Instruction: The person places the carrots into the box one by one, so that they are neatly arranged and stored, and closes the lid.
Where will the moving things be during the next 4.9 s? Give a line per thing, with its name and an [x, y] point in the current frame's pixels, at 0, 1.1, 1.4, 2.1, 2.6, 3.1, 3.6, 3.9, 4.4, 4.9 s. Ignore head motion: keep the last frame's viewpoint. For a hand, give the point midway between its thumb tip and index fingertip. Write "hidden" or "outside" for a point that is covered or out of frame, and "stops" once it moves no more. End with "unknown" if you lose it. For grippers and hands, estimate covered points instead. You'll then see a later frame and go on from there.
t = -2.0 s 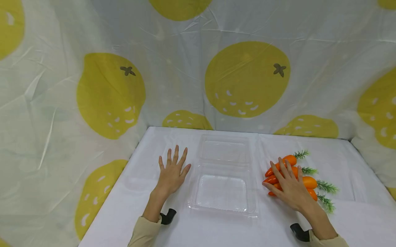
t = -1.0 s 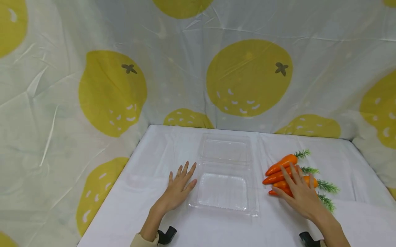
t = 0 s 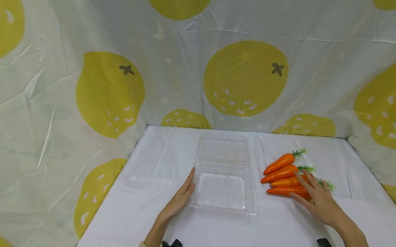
dark orange toy carrot: [293, 192] [293, 191] [292, 190] [288, 184] [272, 172] [247, 170] [235, 172] [230, 173] [227, 174] [225, 177]
right hand: [290, 183] [294, 193] [291, 192] [288, 186] [273, 173] [248, 171] [234, 173] [228, 174] [226, 175] [223, 177]

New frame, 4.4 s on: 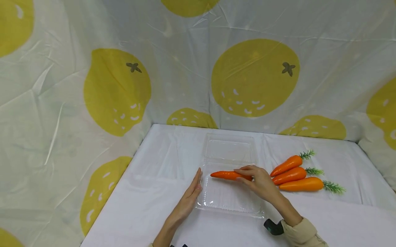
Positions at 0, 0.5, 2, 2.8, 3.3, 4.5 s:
dark orange toy carrot: [235, 176] [232, 178] [226, 178] stops
right hand: [233, 176] [229, 178] [224, 179] [224, 178] [225, 175] [258, 169]

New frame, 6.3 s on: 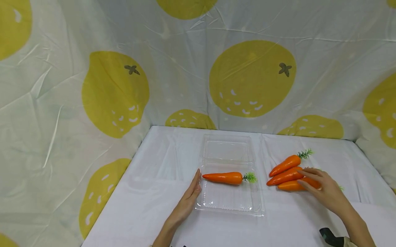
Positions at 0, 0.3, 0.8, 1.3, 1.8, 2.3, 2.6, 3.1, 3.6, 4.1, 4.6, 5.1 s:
light orange toy carrot: [302, 185] [302, 185] [302, 185] [302, 185] [302, 185] [302, 184] [302, 185] [302, 185] [300, 185] [297, 178] [291, 171] [279, 170]
right hand: [295, 179] [298, 182] [298, 183] [299, 186] [299, 186] [298, 186] [298, 186] [299, 188] [299, 187] [297, 182] [291, 174] [279, 173]

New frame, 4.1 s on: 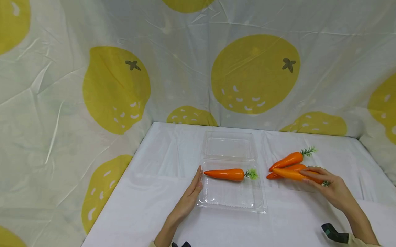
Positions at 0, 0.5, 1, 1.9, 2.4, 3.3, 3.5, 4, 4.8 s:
light orange toy carrot: [299, 176] [293, 169] [282, 167] [249, 173] [239, 175] [231, 182] [230, 184] [229, 188] [227, 188]
right hand: [299, 179] [293, 172] [281, 170] [246, 175] [236, 177] [228, 183] [227, 185] [225, 187] [225, 188]

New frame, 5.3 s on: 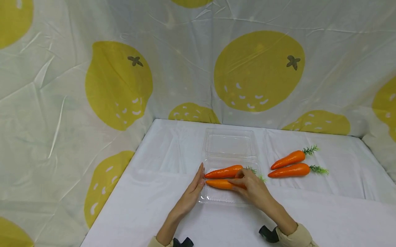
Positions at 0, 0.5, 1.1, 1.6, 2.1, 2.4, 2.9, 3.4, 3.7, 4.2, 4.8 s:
right hand: [226, 186] [227, 184] [226, 183] [242, 171] [265, 163] [277, 163] [295, 162] [296, 166] [293, 168] [289, 171] [288, 172]

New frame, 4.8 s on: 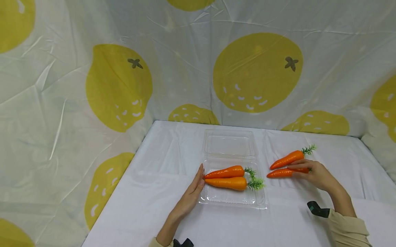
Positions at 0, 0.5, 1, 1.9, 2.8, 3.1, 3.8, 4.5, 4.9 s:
dark orange toy carrot: [291, 172] [292, 173] [291, 175] [288, 161] [260, 167] [249, 172] [237, 183] [232, 189] [231, 191]
right hand: [287, 173] [288, 173] [289, 175] [288, 165] [260, 169] [251, 173] [236, 184] [227, 189] [226, 191]

